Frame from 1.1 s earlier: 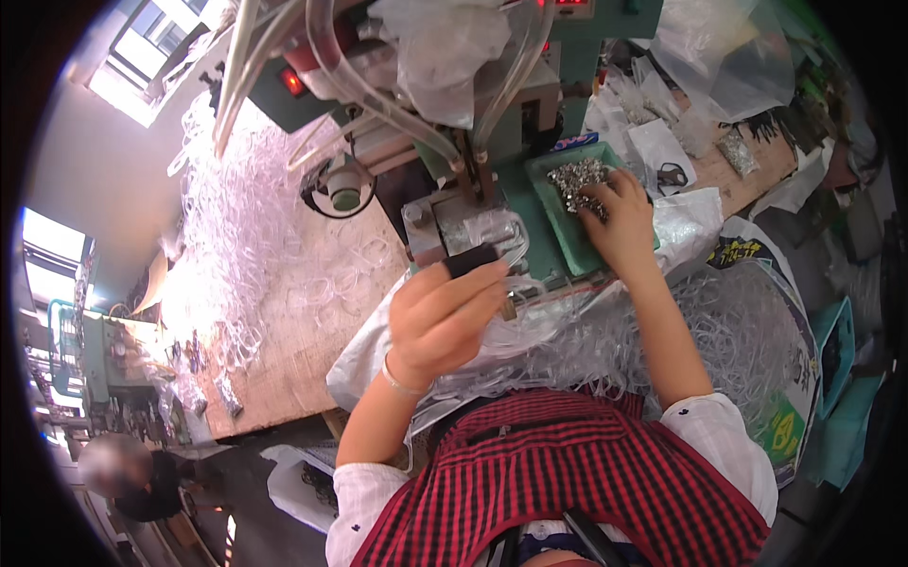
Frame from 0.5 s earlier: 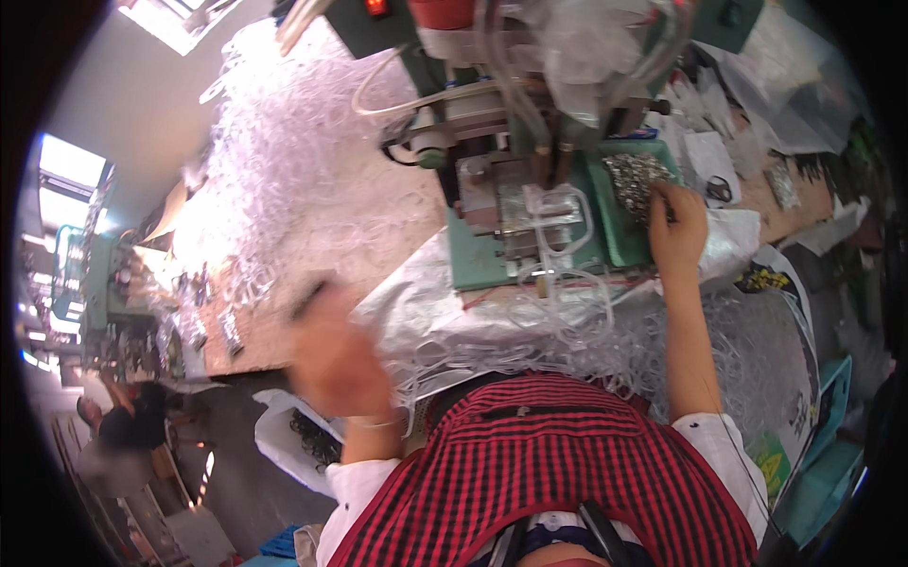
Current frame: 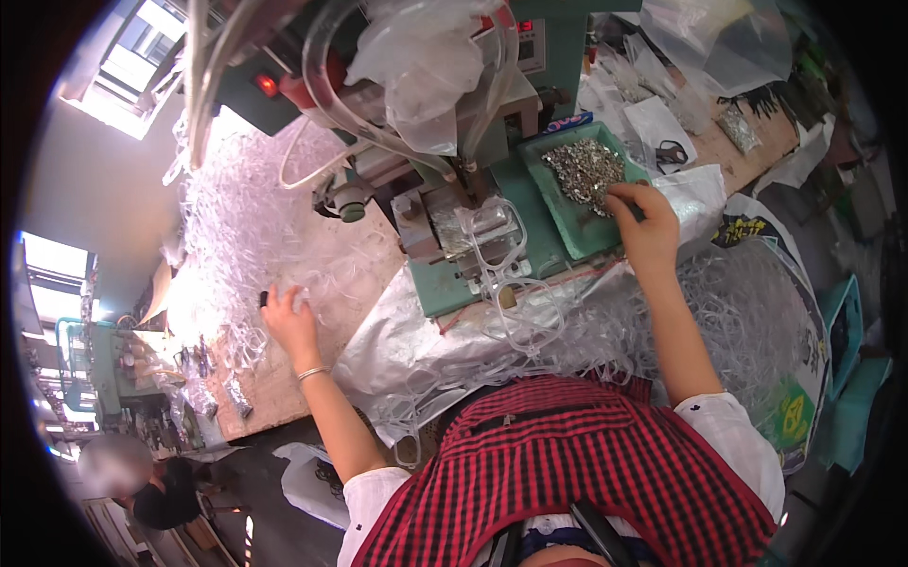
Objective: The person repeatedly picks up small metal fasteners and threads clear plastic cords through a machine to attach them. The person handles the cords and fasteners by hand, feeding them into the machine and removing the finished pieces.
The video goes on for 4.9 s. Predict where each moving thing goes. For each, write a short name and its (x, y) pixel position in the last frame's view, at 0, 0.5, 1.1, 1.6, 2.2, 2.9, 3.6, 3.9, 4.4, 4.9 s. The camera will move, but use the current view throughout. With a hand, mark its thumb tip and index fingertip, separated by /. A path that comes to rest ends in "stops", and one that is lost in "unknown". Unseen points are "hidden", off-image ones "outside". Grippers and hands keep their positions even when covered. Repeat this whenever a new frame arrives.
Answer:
clear plastic eyeglass frame: hidden (337, 248) (300, 192) (522, 289) (515, 276) (515, 276) (515, 276) hidden hidden hidden
clear plastic eyeglass frame: hidden hidden hidden hidden hidden hidden hidden (484, 298) (517, 268) (514, 273)
small metal hinge: (607, 196) (489, 185) (472, 194) hidden hidden hidden hidden hidden hidden hidden
small metal hinge: hidden hidden hidden hidden hidden (622, 207) (469, 194) hidden hidden hidden
left hand: (301, 303)/(295, 288) (341, 260)/(341, 249) (300, 213)/(291, 182) (488, 268)/(523, 281) (450, 317)/(462, 311) (321, 279)/(317, 275) (302, 268)/(295, 260) (448, 294)/(468, 294) (496, 267)/(521, 270) (437, 424)/(455, 400)
right hand: (616, 201)/(617, 191) (504, 200)/(513, 181) (478, 204)/(487, 161) (593, 176)/(593, 133) (593, 186)/(594, 181) (627, 215)/(624, 204) (478, 202)/(480, 150) (525, 202)/(522, 167) (594, 180)/(596, 173) (603, 186)/(600, 174)

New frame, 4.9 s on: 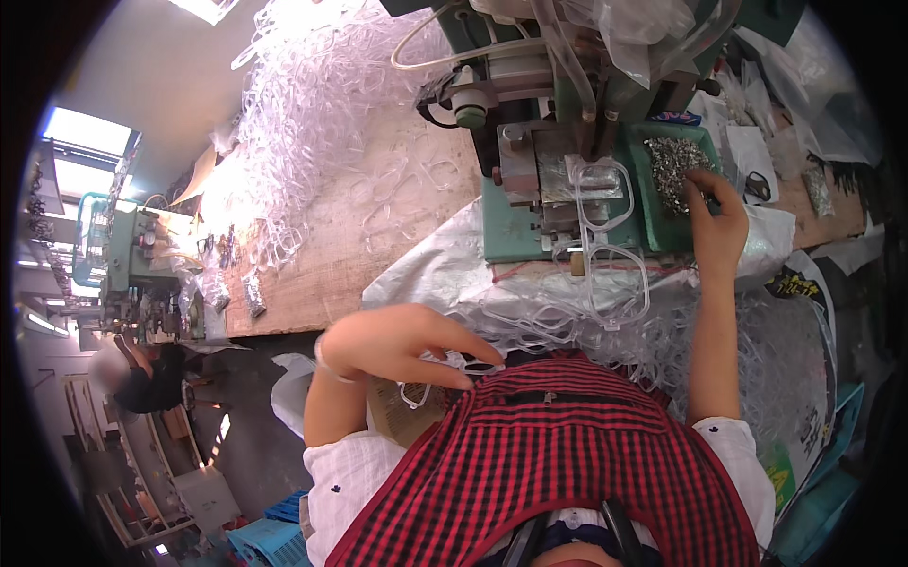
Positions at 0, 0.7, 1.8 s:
small metal hinge: (687, 174) (637, 159) hidden
left hand: (469, 379)/(493, 357) (393, 172)/(388, 183) (582, 256)/(589, 256)
right hand: (692, 187)/(693, 175) (642, 176)/(647, 153) (678, 184)/(682, 176)

